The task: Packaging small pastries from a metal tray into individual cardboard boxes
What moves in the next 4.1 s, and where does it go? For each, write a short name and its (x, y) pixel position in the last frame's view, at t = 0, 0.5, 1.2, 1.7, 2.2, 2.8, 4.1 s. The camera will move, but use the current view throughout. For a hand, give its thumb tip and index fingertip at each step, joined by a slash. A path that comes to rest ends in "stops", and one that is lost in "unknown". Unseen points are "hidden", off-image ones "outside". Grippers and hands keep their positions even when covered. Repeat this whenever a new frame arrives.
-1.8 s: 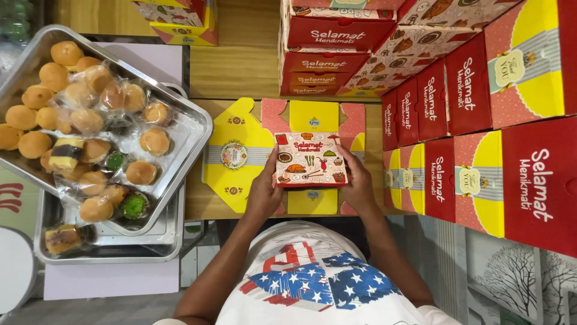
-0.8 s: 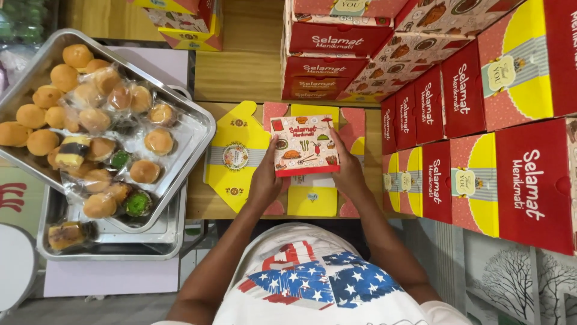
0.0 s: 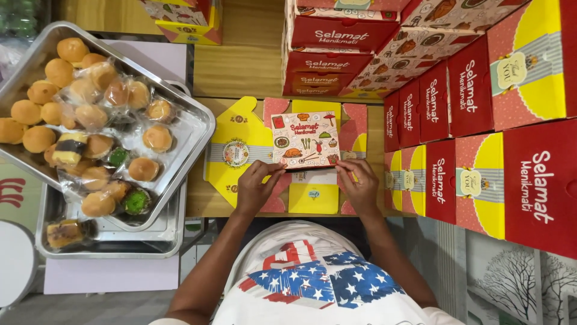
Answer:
red and cream food-patterned box: (306, 142) (305, 142) (259, 114) (245, 56) (252, 59) stops
red and cream food-patterned box: hidden hidden hidden outside outside outside (148, 66)
yellow box with floral emblem: outside outside outside outside outside outside (224, 101)
left hand: (283, 173)/(282, 166) (288, 172)/(280, 158) (240, 140)/(222, 122) (221, 59)/(214, 54) (231, 65)/(221, 46) (251, 56)/(217, 33) (234, 140)/(119, 125)
right hand: (338, 168)/(338, 162) (330, 175)/(338, 160) (329, 162)/(324, 147) (320, 167)/(318, 158) (320, 167)/(316, 161) (320, 167)/(316, 161) (316, 170)/(315, 160)

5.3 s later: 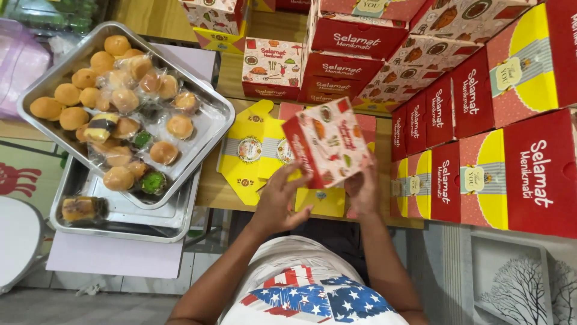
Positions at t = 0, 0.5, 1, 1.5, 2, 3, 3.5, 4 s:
red and cream food-patterned box: (328, 144) (354, 170) (321, 170) (323, 171) (323, 171) (328, 160) stops
yellow box with floral emblem: (302, 173) (264, 140) (262, 131) stops
left hand: (310, 206)/(308, 175) (288, 171)/(291, 153) (295, 192)/(297, 176) (298, 187)/(299, 167) (298, 198)/(288, 166) (307, 197)/(307, 176) (249, 150)/(245, 135) (193, 128)/(166, 109)
right hand: (365, 160)/(364, 147) (392, 178)/(386, 166) (335, 178)/(333, 161) (318, 204)/(313, 175) (322, 203)/(317, 174) (347, 167)/(349, 144) (347, 163)/(354, 143) (351, 169)/(357, 148)

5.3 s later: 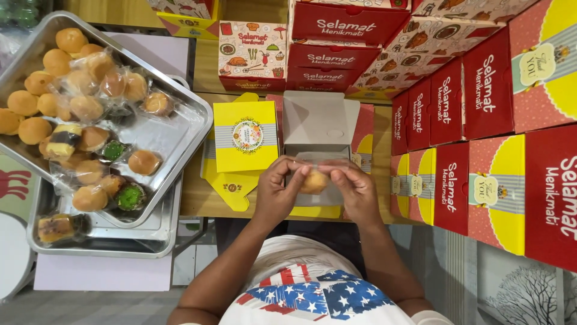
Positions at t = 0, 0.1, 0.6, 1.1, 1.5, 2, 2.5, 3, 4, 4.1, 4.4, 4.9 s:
wrapped round golden pastry: (313, 181) (313, 182) (316, 171) (310, 180) (321, 191) (319, 189) (314, 169) (304, 165) stops
wrapped round golden pastry: (157, 103) (157, 103) (157, 103) (157, 103) (157, 103) (157, 103) (157, 103) (157, 103) (162, 110) (171, 115) (270, 155) (307, 175)
left hand: (307, 169)/(309, 173) (305, 169)/(307, 175) (292, 170)/(312, 171) (300, 178)/(307, 161) (311, 192)/(324, 172) (316, 185)/(321, 174) (290, 175)/(293, 163) (179, 114)/(162, 99) (172, 121)/(151, 100) (189, 126)/(165, 105) (278, 169)/(266, 142) (313, 191)/(307, 167)
right hand: (333, 173)/(320, 166) (334, 171)/(321, 168) (337, 182)/(335, 175) (327, 201)/(327, 195) (322, 187)/(326, 182) (320, 185)/(327, 169) (315, 181)/(319, 163) (309, 179)/(307, 174) (315, 175)/(310, 166) (313, 177)/(308, 169) (305, 188)/(292, 187) (334, 168)/(315, 151)

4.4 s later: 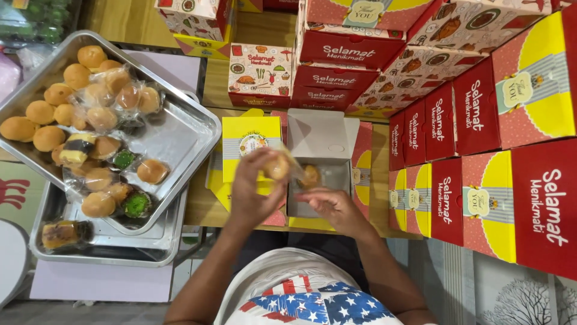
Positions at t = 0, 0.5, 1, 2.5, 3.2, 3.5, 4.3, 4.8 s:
wrapped round golden pastry: (277, 166) (310, 187) (324, 188) (311, 196) (303, 187) (302, 197) (324, 190) (304, 201)
left hand: (284, 180)/(274, 153) (316, 202)/(312, 179) (299, 184)/(302, 187) (305, 185)/(305, 188) (289, 175)/(292, 186) (288, 183)/(295, 192) (256, 176)/(258, 169) (256, 174)/(248, 162)
right hand: (309, 199)/(296, 198) (337, 180)/(319, 165) (352, 178)/(335, 165) (333, 184)/(323, 172) (344, 184)/(356, 168) (306, 213)/(302, 203) (332, 194)/(326, 169) (314, 203)/(303, 187)

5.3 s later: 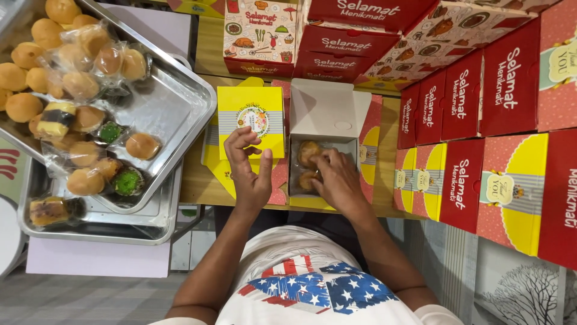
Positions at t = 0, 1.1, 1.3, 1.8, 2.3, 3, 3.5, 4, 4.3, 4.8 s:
wrapped round brown bun: (142, 145) (146, 135) (200, 135) (300, 167) (313, 164) (320, 164) (338, 162) (335, 165) (333, 166) (331, 168)
left hand: (266, 150)/(256, 136) (162, 143)/(138, 125) (218, 141)/(190, 114) (311, 182)/(302, 140) (316, 174)/(312, 150) (320, 172)/(317, 143) (344, 171)/(339, 144) (337, 174)/(334, 158) (339, 163)/(343, 144) (297, 139)/(272, 106)
right hand: (313, 182)/(310, 161) (321, 175)/(317, 155) (316, 178)/(311, 160) (327, 172)/(334, 139) (334, 163)/(330, 159) (344, 159)/(342, 156) (388, 155)/(386, 150) (382, 154)/(381, 148) (377, 150)/(377, 141) (354, 138)/(362, 121)

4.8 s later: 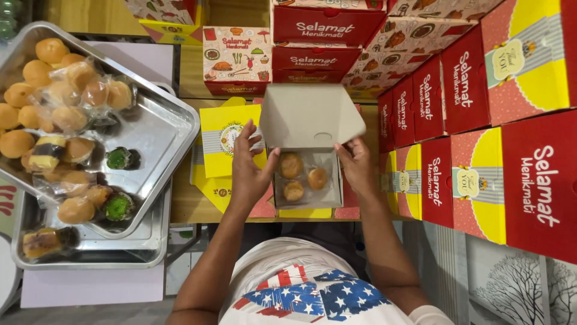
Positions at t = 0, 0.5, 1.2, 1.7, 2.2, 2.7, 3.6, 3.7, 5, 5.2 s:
red and cream food-patterned box: (307, 161) (315, 174) (327, 165) (326, 149) (324, 149) (323, 151) (324, 148) (324, 148) (305, 140) (215, 106)
left hand: (277, 152)/(251, 123) (278, 193)/(284, 156) (290, 186)/(290, 152) (296, 168)/(298, 135) (298, 173)/(296, 137) (303, 188)/(298, 151) (302, 179)/(304, 167) (302, 178)/(302, 167) (264, 168)/(257, 145) (185, 150)/(172, 126)
right hand: (336, 147)/(342, 130) (341, 183)/(341, 156) (333, 185)/(354, 149) (354, 172)/(354, 141) (346, 173)/(352, 143) (340, 188)/(357, 153) (353, 177)/(355, 172) (354, 176)/(356, 172) (365, 178)/(367, 162) (362, 176)/(361, 163)

